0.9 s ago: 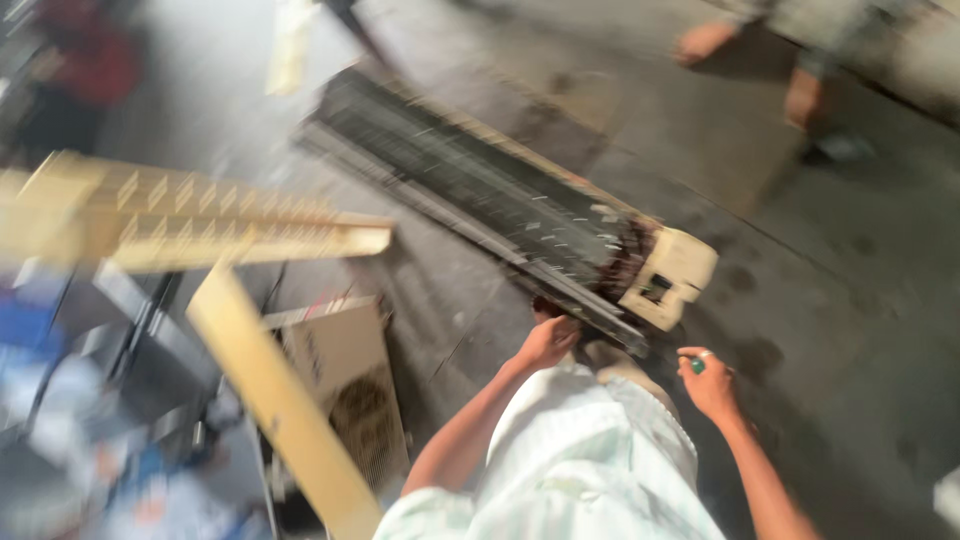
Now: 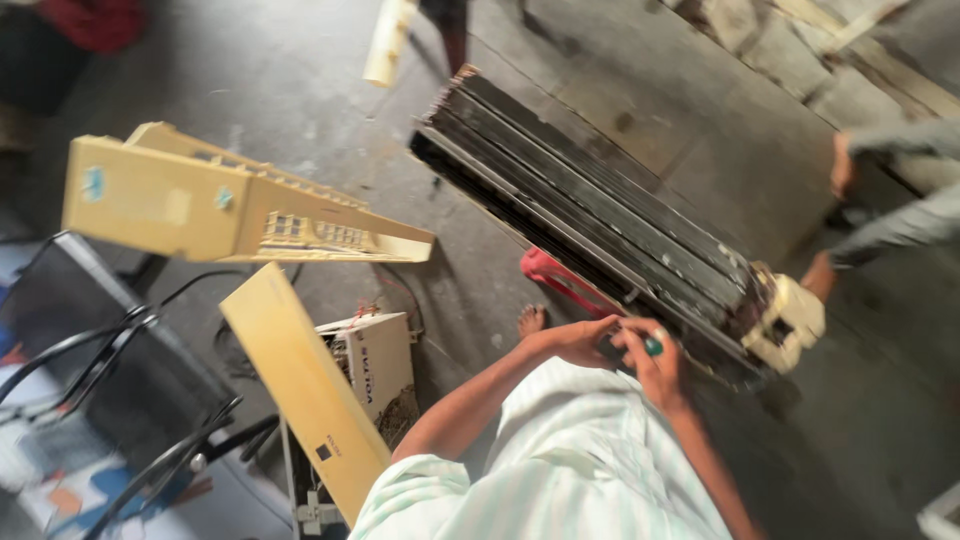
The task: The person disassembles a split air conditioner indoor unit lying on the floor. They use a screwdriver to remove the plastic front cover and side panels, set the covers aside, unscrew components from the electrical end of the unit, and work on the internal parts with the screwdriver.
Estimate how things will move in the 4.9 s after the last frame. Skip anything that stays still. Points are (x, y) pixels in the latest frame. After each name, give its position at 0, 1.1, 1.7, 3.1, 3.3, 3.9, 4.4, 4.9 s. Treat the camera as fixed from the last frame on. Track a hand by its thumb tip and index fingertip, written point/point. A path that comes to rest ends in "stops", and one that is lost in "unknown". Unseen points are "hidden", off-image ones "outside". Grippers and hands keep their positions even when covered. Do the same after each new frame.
green-handled screwdriver: (646, 345) (597, 402) (553, 353) (542, 334) (538, 309) (470, 208) (461, 197) (462, 201)
left hand: (619, 369)/(632, 323) (570, 412)/(579, 401) (555, 360)/(558, 336) (490, 293)/(499, 291) (490, 278)/(501, 274) (435, 166)/(450, 174) (443, 172)/(452, 170) (447, 179)/(454, 174)
right hand: (629, 334)/(623, 324) (605, 398)/(606, 390) (570, 343)/(576, 350) (545, 356)/(552, 347) (531, 320)/(537, 303) (471, 210)/(474, 205) (455, 196)/(463, 191) (460, 200)/(466, 197)

